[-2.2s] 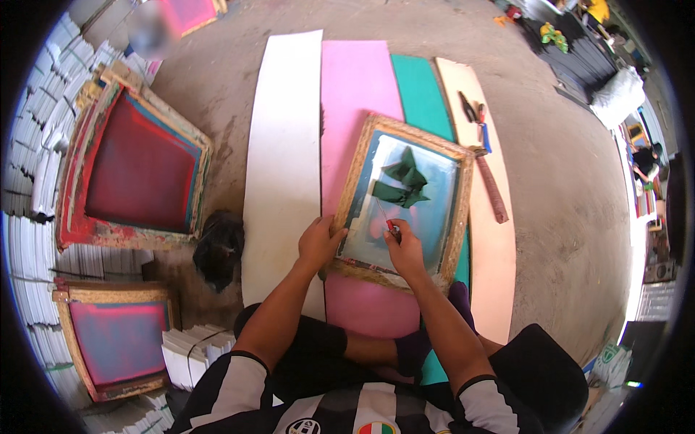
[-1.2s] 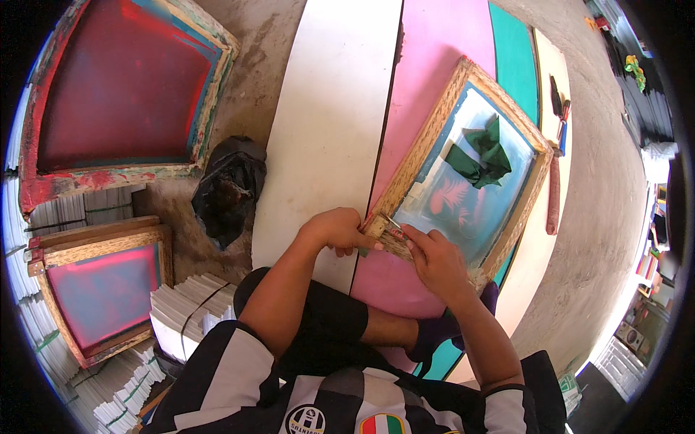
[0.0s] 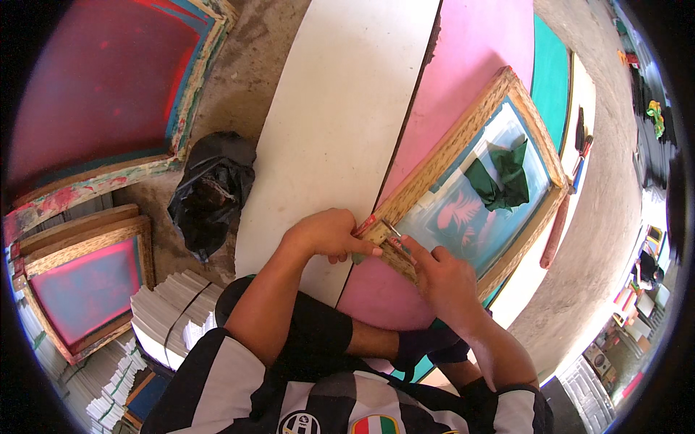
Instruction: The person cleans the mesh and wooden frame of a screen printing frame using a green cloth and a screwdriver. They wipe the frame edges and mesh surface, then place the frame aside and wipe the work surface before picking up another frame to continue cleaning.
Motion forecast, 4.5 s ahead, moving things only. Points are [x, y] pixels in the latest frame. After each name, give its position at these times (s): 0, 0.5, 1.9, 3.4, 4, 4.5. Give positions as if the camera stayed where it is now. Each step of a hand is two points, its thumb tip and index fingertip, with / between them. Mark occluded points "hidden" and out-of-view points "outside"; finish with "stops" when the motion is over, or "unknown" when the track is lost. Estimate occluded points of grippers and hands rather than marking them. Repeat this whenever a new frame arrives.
red-handled screwdriver: [399, 235] [403, 233] [398, 234] [400, 232] [402, 235] [420, 237]
wooden screen printing frame with light blue mesh: [478, 190] [479, 204] [479, 190] stops

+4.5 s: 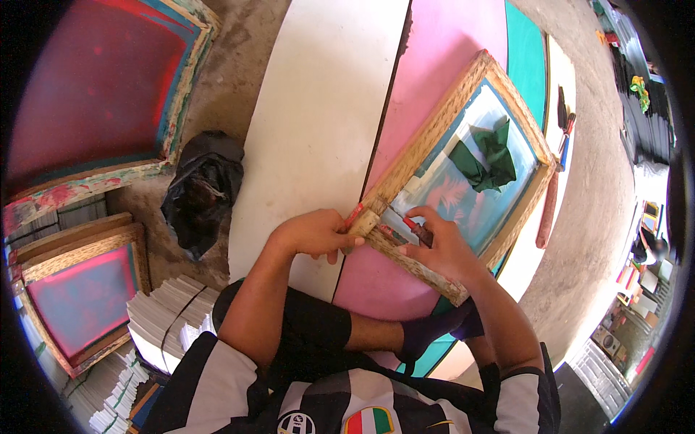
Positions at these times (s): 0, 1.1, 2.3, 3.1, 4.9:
red-handled screwdriver: [410, 224] [394, 225] [390, 223] [394, 225] [393, 215]
right hand: [409, 241]/[409, 217] [407, 245]/[402, 224] [403, 242]/[401, 225] [404, 236]/[398, 222] [404, 224]/[398, 208]

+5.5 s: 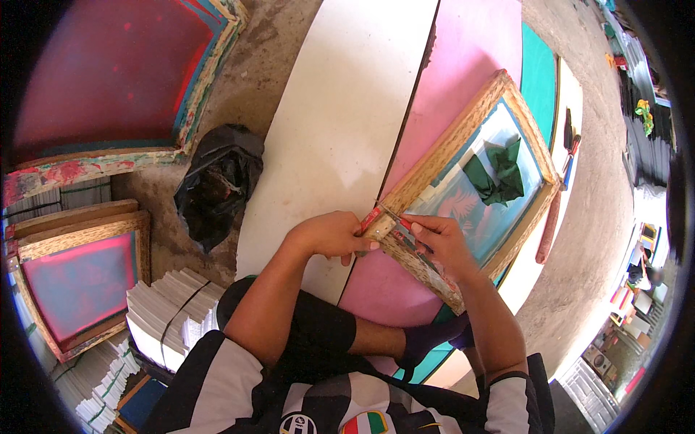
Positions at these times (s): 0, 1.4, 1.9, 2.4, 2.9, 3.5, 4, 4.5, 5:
right hand: [413, 226]/[403, 221] [421, 242]/[414, 222] [425, 256]/[417, 231] [419, 264]/[412, 231] [416, 256]/[410, 228] [423, 254]/[414, 227] [427, 255]/[415, 228] [420, 251]/[414, 229] [421, 250]/[411, 225]

